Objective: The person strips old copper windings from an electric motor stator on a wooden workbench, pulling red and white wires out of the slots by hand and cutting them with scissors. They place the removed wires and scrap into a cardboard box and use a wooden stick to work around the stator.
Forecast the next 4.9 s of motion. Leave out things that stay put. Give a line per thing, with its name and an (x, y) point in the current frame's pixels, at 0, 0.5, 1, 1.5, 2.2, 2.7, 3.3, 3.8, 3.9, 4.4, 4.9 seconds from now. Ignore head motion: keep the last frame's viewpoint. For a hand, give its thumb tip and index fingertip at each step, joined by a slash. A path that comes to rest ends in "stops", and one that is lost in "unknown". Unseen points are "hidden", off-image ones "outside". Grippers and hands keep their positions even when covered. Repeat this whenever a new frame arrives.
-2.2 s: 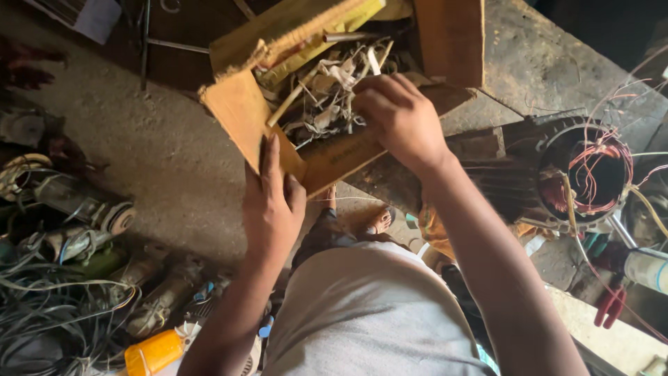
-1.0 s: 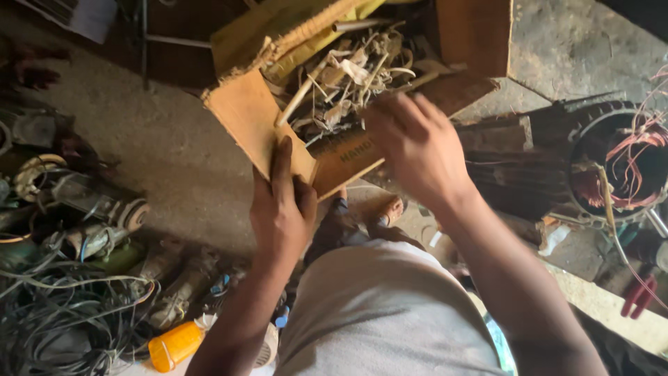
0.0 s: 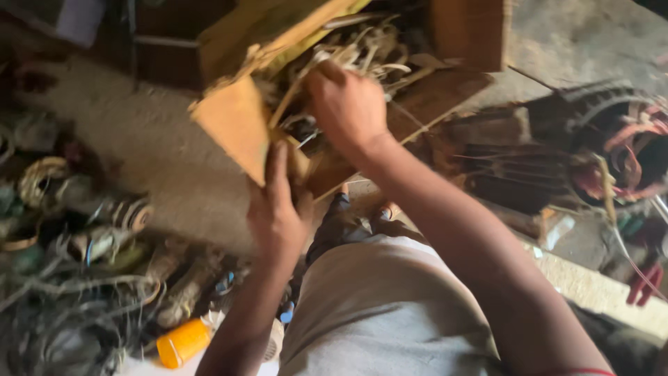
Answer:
open cardboard box: (347, 79) (333, 73) (335, 63) (342, 62) (340, 57) (340, 52) (340, 47) (334, 51) (333, 51) (325, 54) (340, 64)
tangle of white insulation scraps: (355, 61) (340, 71) (340, 71) (340, 71) (322, 106) (369, 63) (374, 57) (339, 74) (342, 76) (324, 59) (347, 63)
yellow plastic packet: (308, 40) (308, 40) (308, 40) (319, 41) (327, 42) (330, 25) (333, 29) (322, 18) (322, 18) hidden hidden
left hand: (299, 183)/(278, 143) (281, 168)/(266, 126) (287, 167)/(278, 132) (299, 178)/(293, 149) (288, 169)/(284, 141) (287, 170)/(282, 138) (285, 165)/(279, 134) (285, 165)/(280, 135) (286, 165)/(280, 134) (287, 164)/(283, 134) (293, 172)/(288, 140)
right hand: (309, 88)/(309, 76) (386, 217)/(375, 192) (391, 191)/(384, 173) (325, 76)/(318, 30) (327, 84)/(324, 41) (312, 88)/(282, 56) (316, 98)/(291, 63) (359, 84)/(363, 74) (362, 105)/(365, 100) (356, 58)/(335, 18) (330, 126)/(320, 125)

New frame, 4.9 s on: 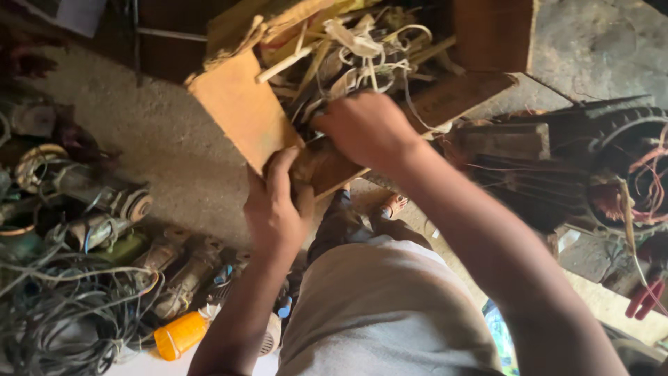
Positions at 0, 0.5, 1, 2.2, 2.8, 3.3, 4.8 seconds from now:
open cardboard box: (353, 75) (319, 54) (276, 64) (327, 66) stops
tangle of white insulation scraps: (357, 65) (323, 49) stops
short flat grey strip: hidden (317, 102) (341, 147) stops
copper lead wire with cream sleeve: (627, 214) (627, 214) (627, 214) (627, 214) (627, 214) (627, 214) (610, 224)
left hand: (297, 179)/(292, 147) (268, 151)/(266, 124) (246, 120)/(223, 91) (621, 365)/(640, 369) (516, 331)/(520, 329) (520, 326)/(525, 327) (598, 240)/(577, 238)
right hand: (336, 130)/(326, 128) (363, 166)/(364, 137) (416, 158)/(412, 130) outside outside (640, 174)/(652, 176) (577, 348)/(596, 341)

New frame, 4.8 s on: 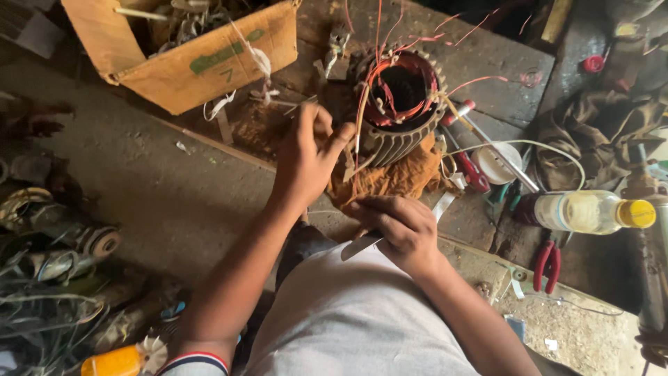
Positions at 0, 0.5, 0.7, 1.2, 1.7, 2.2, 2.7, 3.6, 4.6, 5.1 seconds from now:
hacksaw blade: (374, 238) (331, 171) (328, 167) (319, 156) (310, 144) (307, 143) (311, 155) (283, 176) (279, 170) (286, 170)
copper lead wire with cream sleeve: (361, 117) (349, 120) (345, 119) (343, 121) (341, 114) (342, 117) (347, 121) (346, 121) (348, 121) (341, 118)
left hand: (345, 125)/(336, 129) (305, 188)/(308, 184) (298, 193)/(301, 185) (291, 199)/(292, 193) (302, 198)/(303, 189) (280, 195)/(289, 184) (305, 203)/(309, 191) (293, 195)/(301, 187) (290, 199)/(297, 185) (269, 203)/(285, 184)
right hand: (358, 230)/(355, 208) (360, 190)/(364, 181) (345, 189)/(347, 177) (340, 192)/(341, 185) (350, 190)/(343, 159) (337, 193)/(319, 157) (346, 202)/(333, 170) (336, 203)/(335, 185) (333, 202)/(320, 170) (335, 203)/(325, 171)

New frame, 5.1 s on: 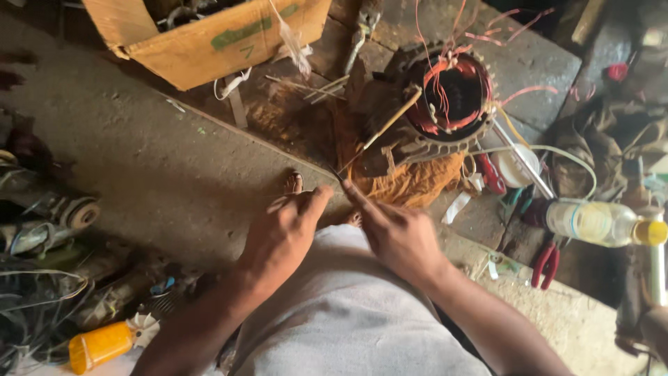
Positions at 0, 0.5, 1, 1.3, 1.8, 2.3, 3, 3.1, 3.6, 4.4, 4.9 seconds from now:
hacksaw blade: (347, 183) (399, 158) (372, 151) (378, 158) (369, 159) (356, 188) (372, 161) (351, 179) (358, 177) stops
left hand: (306, 206)/(325, 187) (352, 201)/(352, 185) (316, 196)/(326, 185) (321, 205)/(333, 191) (311, 188)/(322, 179) (331, 196)/(337, 188) (316, 194)/(321, 191) (329, 195)/(333, 190) (311, 187)/(323, 176) (310, 191)/(323, 181) (319, 195)/(329, 182)
right hand: (372, 207)/(365, 174) (402, 192)/(409, 153) (373, 196)/(367, 168) (382, 203)/(369, 176) (379, 192)/(375, 171) (372, 211)/(367, 178) (376, 200)/(372, 173) (373, 203)/(369, 172) (372, 202)/(366, 166) (376, 201)/(367, 179) (368, 202)/(359, 177)

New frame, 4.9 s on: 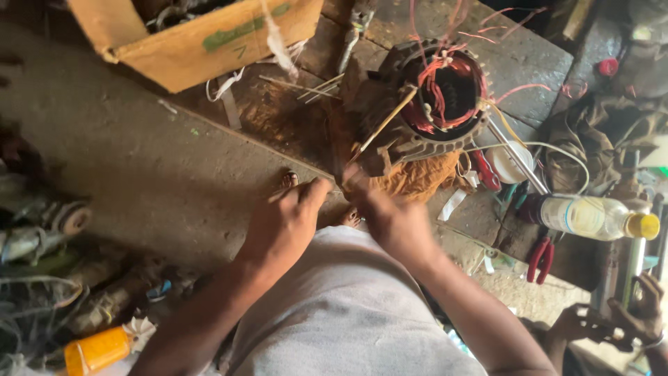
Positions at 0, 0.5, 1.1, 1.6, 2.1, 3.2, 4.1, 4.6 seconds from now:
hacksaw blade: (353, 175) (291, 199) (291, 203) (292, 206) (317, 211) (330, 214) (352, 213) (354, 216)
copper lead wire with cream sleeve: (388, 120) (351, 125) (297, 100) (318, 114) (329, 138) (347, 139) (366, 146) (369, 146)
left hand: (315, 195)/(326, 182) (294, 202)/(298, 195) (260, 168)/(262, 160) (290, 191)/(296, 168) (307, 205)/(319, 184) (318, 202)/(331, 183) (331, 199)/(350, 181) (330, 204)/(348, 185)
right hand: (364, 201)/(355, 177) (365, 216)/(349, 177) (352, 229)/(355, 197) (594, 282)/(598, 277) (621, 337)/(646, 347) (604, 329)/(609, 327) (604, 331)/(604, 328) (611, 326)/(610, 317)

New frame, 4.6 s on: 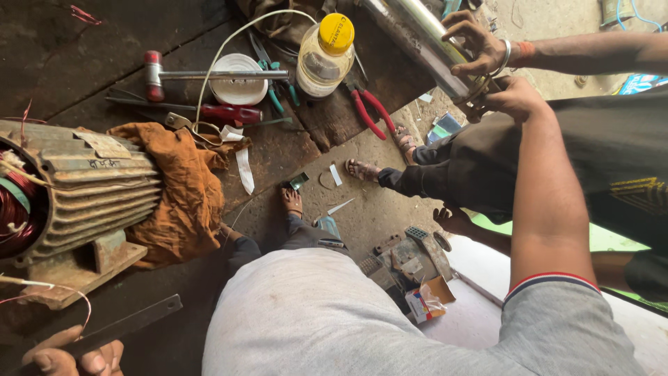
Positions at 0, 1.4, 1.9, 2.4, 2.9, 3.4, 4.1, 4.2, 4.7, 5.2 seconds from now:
hacksaw blade: (117, 329) (116, 326) (115, 334) (94, 339) (58, 281) (80, 269) outside outside outside outside
copper lead wire with cream sleeve: (23, 282) (30, 280) (27, 283) outside outside outside outside outside outside outside
left hand: (68, 361)/(37, 347) (86, 335)/(48, 331) (52, 350)/(85, 354) (56, 361)/(79, 337) outside outside outside/(14, 367) outside outside outside
right hand: (469, 95)/(467, 84) (462, 105)/(467, 89) (466, 107)/(479, 85) (219, 282)/(184, 246) (101, 290)/(80, 275) (111, 275)/(127, 289) outside outside outside/(29, 372) (21, 344)/(24, 342)

